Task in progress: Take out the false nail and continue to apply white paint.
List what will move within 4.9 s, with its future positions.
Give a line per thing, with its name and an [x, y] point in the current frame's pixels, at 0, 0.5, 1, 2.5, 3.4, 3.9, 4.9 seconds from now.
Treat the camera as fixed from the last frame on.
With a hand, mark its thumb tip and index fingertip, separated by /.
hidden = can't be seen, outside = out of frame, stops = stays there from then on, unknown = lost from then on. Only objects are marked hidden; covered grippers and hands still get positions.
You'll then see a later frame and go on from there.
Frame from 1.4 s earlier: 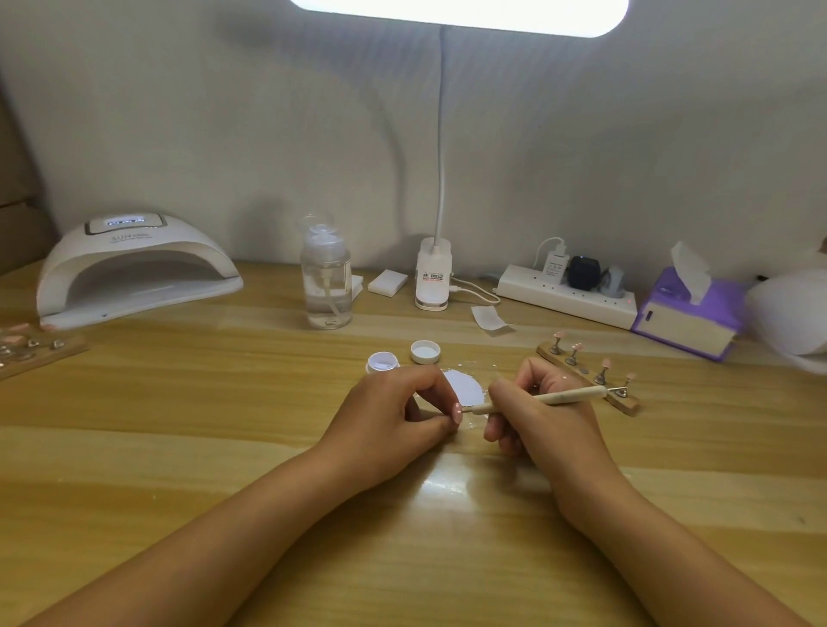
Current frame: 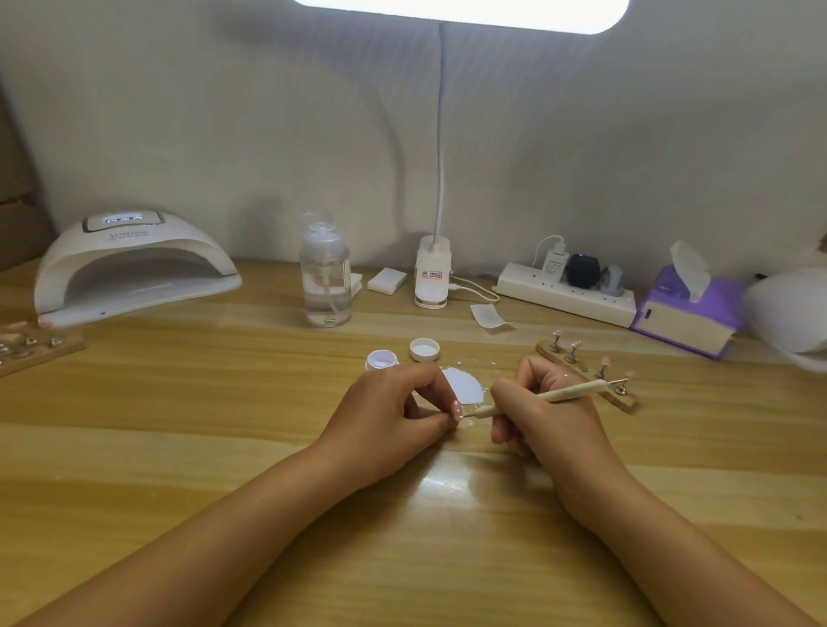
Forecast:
cream dotting tool: [543, 398] [542, 398] [560, 393] [547, 396] [602, 383] [669, 325] [707, 377]
wooden nail stand base: [587, 376] [587, 376] [587, 376] [587, 376] [587, 376] [587, 376] [605, 345]
pink false nail on metal peg: [456, 411] [456, 411] [457, 412] [458, 415] [458, 414] [459, 403] [461, 394]
pink false nail on metal peg: [602, 367] [602, 367] [602, 367] [602, 367] [602, 367] [602, 367] [619, 336]
pink false nail on metal peg: [625, 381] [625, 381] [625, 381] [625, 381] [625, 381] [625, 381] [646, 352]
left hand: [452, 420]/[456, 417] [454, 419]/[456, 415] [453, 420]/[456, 417] [455, 424]/[458, 420] [457, 423]/[458, 421] [456, 407]/[460, 406] [460, 397]/[462, 398]
right hand: [492, 395]/[517, 406] [490, 397]/[511, 405] [505, 385]/[535, 403] [483, 391]/[507, 405] [543, 340]/[551, 360] [619, 315]/[642, 300] [633, 372]/[670, 359]

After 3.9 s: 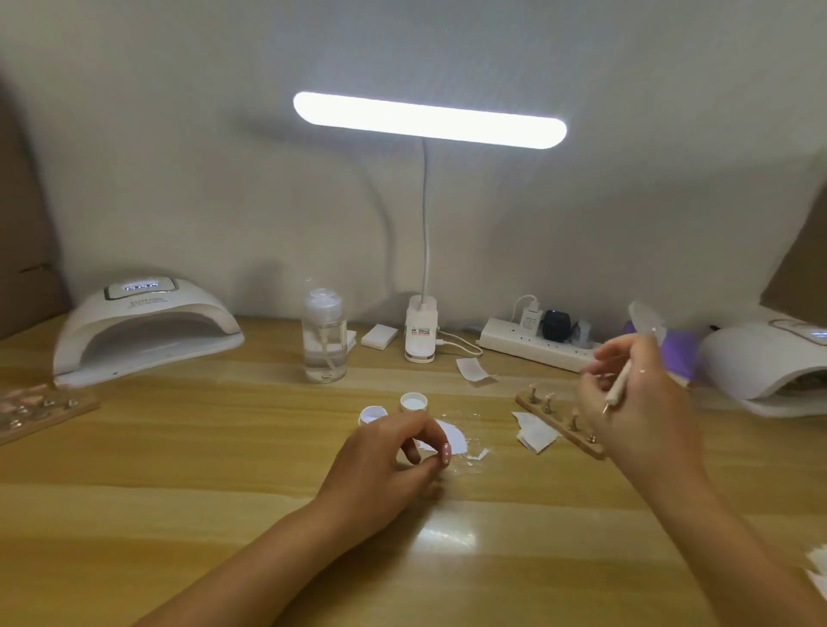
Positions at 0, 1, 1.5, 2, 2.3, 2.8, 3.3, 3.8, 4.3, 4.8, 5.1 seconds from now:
cream dotting tool: [620, 381] [659, 426] [587, 477] [533, 467] [528, 469] [563, 465] [539, 491] [531, 486] [539, 476] [539, 475] [524, 487]
wooden nail stand base: [562, 425] [571, 399] [485, 496] [482, 502] [482, 502] [487, 497] [486, 485] [484, 475] [481, 461] [476, 452] [461, 433]
pink false nail on metal peg: [446, 454] [448, 445] [439, 433] [466, 437] [481, 450] [510, 446] [493, 476] [494, 470] [487, 460] [480, 451] [464, 427]
pink false nail on metal peg: [574, 419] [583, 390] [505, 481] [509, 477] [508, 479] [506, 483] [511, 479] [505, 470] [504, 459] [504, 453] [493, 475]
pink false nail on metal peg: [594, 434] [605, 404] [529, 477] [530, 482] [531, 485] [527, 484] [526, 475] [525, 467] [524, 460] [521, 450] [496, 411]
left hand: [443, 458]/[446, 457] [446, 449]/[448, 450] [439, 438]/[439, 432] [464, 446]/[468, 434] [475, 457]/[483, 440] [469, 492]/[460, 455] [467, 491]/[463, 471] [464, 482]/[463, 459] [457, 469]/[458, 452] [454, 466]/[451, 447] [444, 449]/[436, 433]
right hand: [580, 373]/[597, 360] [598, 422]/[628, 409] [536, 501]/[560, 471] [474, 487]/[480, 432] [465, 477]/[478, 432] [507, 469]/[507, 443] [486, 498]/[492, 473] [485, 501]/[493, 467] [501, 494]/[502, 459] [501, 486]/[506, 458] [477, 496]/[496, 476]

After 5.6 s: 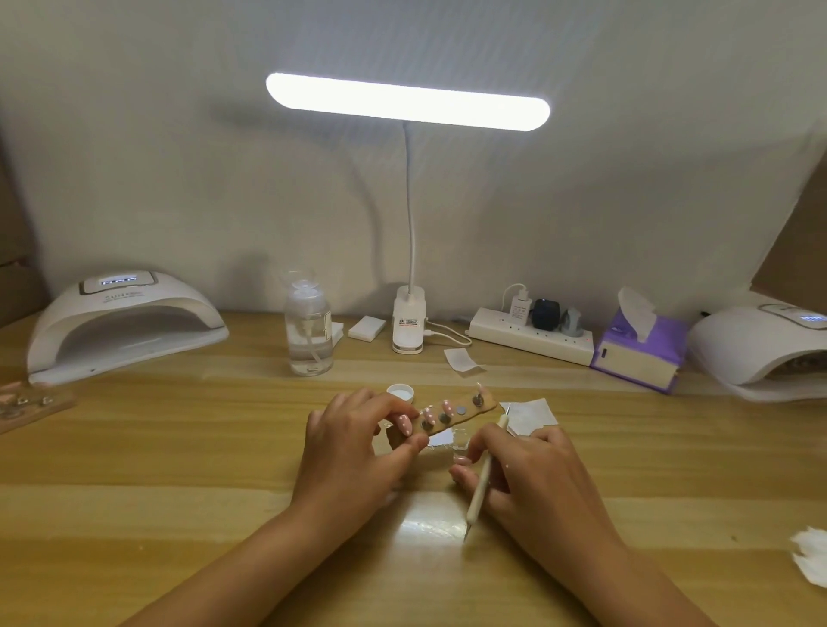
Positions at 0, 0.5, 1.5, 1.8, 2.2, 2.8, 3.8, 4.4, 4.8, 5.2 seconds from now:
cream dotting tool: [487, 471] [545, 426] [590, 426] [596, 432] [580, 405] [491, 429] [519, 422] [500, 432] [499, 433] [525, 426]
wooden nail stand base: [443, 419] [458, 423] [543, 417] [543, 420] [515, 424] stops
pink false nail on metal peg: [447, 412] [462, 422] [543, 402] stops
pink false nail on metal peg: [460, 455] [459, 468] [469, 470] [440, 433] [427, 441] [424, 448] stops
pink false nail on metal peg: [478, 394] [501, 415] hidden hidden hidden [568, 431] stops
left hand: [428, 434]/[419, 419] [433, 438]/[432, 416] [478, 473]/[469, 468] [444, 439]/[442, 441] [428, 445]/[432, 448] [425, 456]/[425, 456] stops
right hand: [446, 479]/[473, 469] [479, 447]/[509, 386] [543, 418]/[565, 421] [539, 420]/[577, 432] [549, 358]/[544, 365] [449, 417]/[468, 434] [460, 407]/[471, 417] [446, 431]/[466, 439] [443, 432]/[460, 440] [476, 414]/[498, 432]

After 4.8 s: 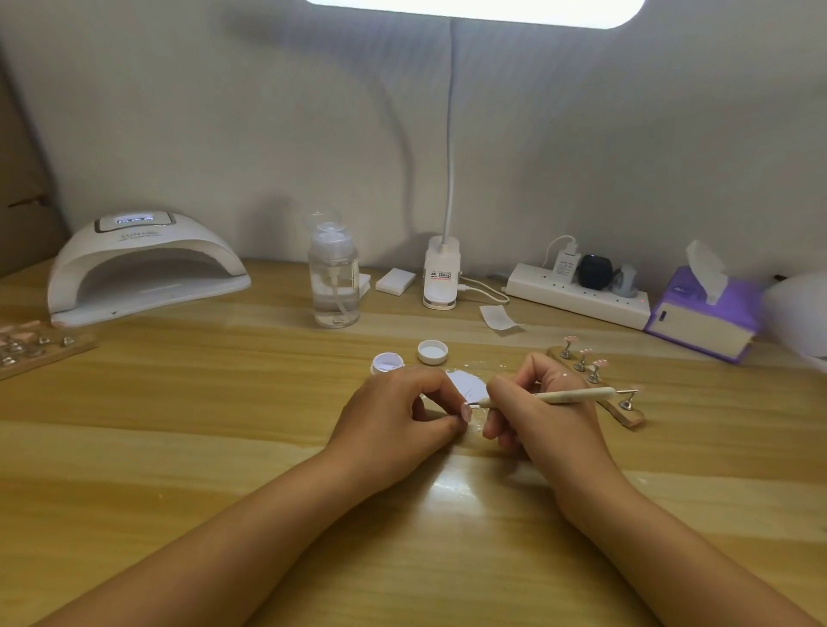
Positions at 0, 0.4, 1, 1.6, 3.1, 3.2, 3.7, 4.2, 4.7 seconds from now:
cream dotting tool: [553, 397] [583, 391] [554, 396] [556, 394] [591, 390] [606, 391] [677, 317] [683, 377] [583, 424]
pink false nail on metal peg: [465, 414] [465, 412] [465, 412] [466, 413] [466, 413] [465, 409] [467, 390] [468, 393] [475, 422]
left hand: [465, 418]/[465, 421] [464, 418]/[466, 421] [463, 420]/[464, 420] [464, 420]/[465, 420] [463, 421]/[464, 422] [459, 417]/[465, 417] [465, 395]/[471, 399] [465, 406]/[468, 405] [471, 428]/[474, 426]
right hand: [486, 393]/[507, 402] [523, 375]/[552, 396] [492, 392]/[521, 405] [494, 389]/[520, 407] [526, 354]/[539, 381] [548, 325]/[548, 363] [624, 313]/[634, 299] [615, 381]/[675, 357] [511, 394]/[533, 410]

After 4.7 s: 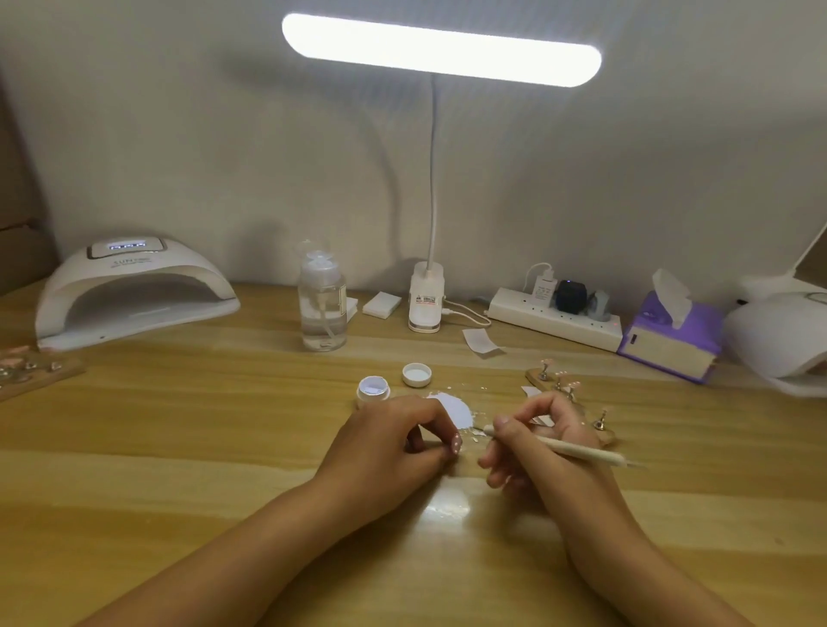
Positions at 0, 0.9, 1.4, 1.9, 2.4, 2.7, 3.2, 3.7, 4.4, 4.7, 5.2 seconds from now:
cream dotting tool: [556, 445] [540, 456] [642, 428] [642, 449] [660, 421] [570, 457] [562, 466] [561, 470] [559, 471] [551, 475] [627, 429]
wooden nail stand base: [574, 408] [574, 408] [574, 408] [577, 411] [582, 369] [472, 424] [462, 435] [459, 441] [458, 440] [470, 444] [542, 372]
pink false nail on metal peg: [572, 390] [572, 390] [572, 390] [572, 390] [579, 354] [462, 413] [450, 424] [447, 431] [447, 431] [486, 403] [540, 364]
pink false nail on metal peg: [456, 443] [456, 443] [453, 433] [450, 418] [450, 418] [482, 419] [473, 428] [465, 432] [468, 430] [505, 407] [559, 373]
pink false nail on metal peg: [602, 420] [602, 420] [603, 419] [604, 418] [615, 383] [509, 419] [498, 431] [495, 434] [495, 434] [489, 441] [499, 446]
left hand: [452, 450]/[455, 447] [448, 452]/[454, 448] [450, 437]/[456, 435] [448, 426]/[451, 428] [451, 420]/[453, 420] [480, 420]/[483, 415] [476, 440]/[472, 431] [474, 441]/[466, 435] [487, 449]/[471, 432] [491, 446]/[482, 443] [494, 435]/[491, 440]
right hand: [489, 416]/[509, 431] [481, 426]/[498, 452] [589, 380]/[608, 394] [586, 437]/[634, 421] [597, 406]/[642, 385] [508, 454]/[541, 416] [501, 463]/[530, 429] [496, 463]/[529, 432] [497, 465]/[530, 436] [490, 465]/[524, 440] [569, 407]/[614, 394]

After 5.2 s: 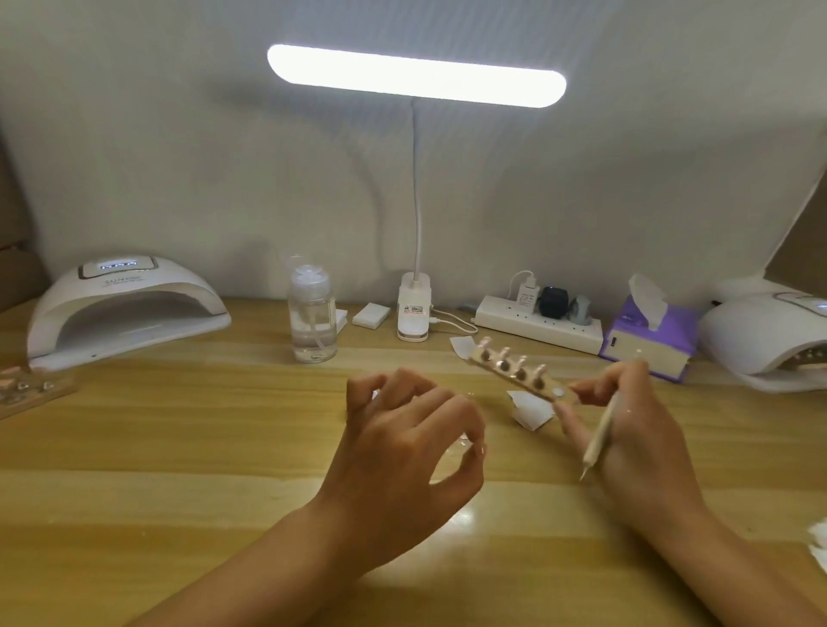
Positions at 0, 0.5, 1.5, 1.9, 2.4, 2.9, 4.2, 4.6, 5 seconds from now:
cream dotting tool: [603, 428] [616, 431] [507, 418] [523, 405] [511, 425] [508, 425] [509, 425] [512, 424] [515, 423]
wooden nail stand base: [522, 376] [554, 400] stops
pink false nail on metal peg: [521, 368] [556, 387] stops
pink false nail on metal peg: [539, 376] [571, 395] stops
pink false nail on metal peg: [482, 447] [441, 425] [431, 432] stops
left hand: [477, 438]/[473, 442] [451, 434]/[446, 432] [425, 441]/[435, 439] stops
right hand: [550, 409]/[590, 394] [572, 421]/[612, 409] [461, 401]/[479, 422] [463, 381]/[472, 400] [456, 423]/[473, 430] [454, 421]/[471, 428] [453, 425]/[473, 434] [456, 423]/[475, 434] [461, 417]/[479, 427]

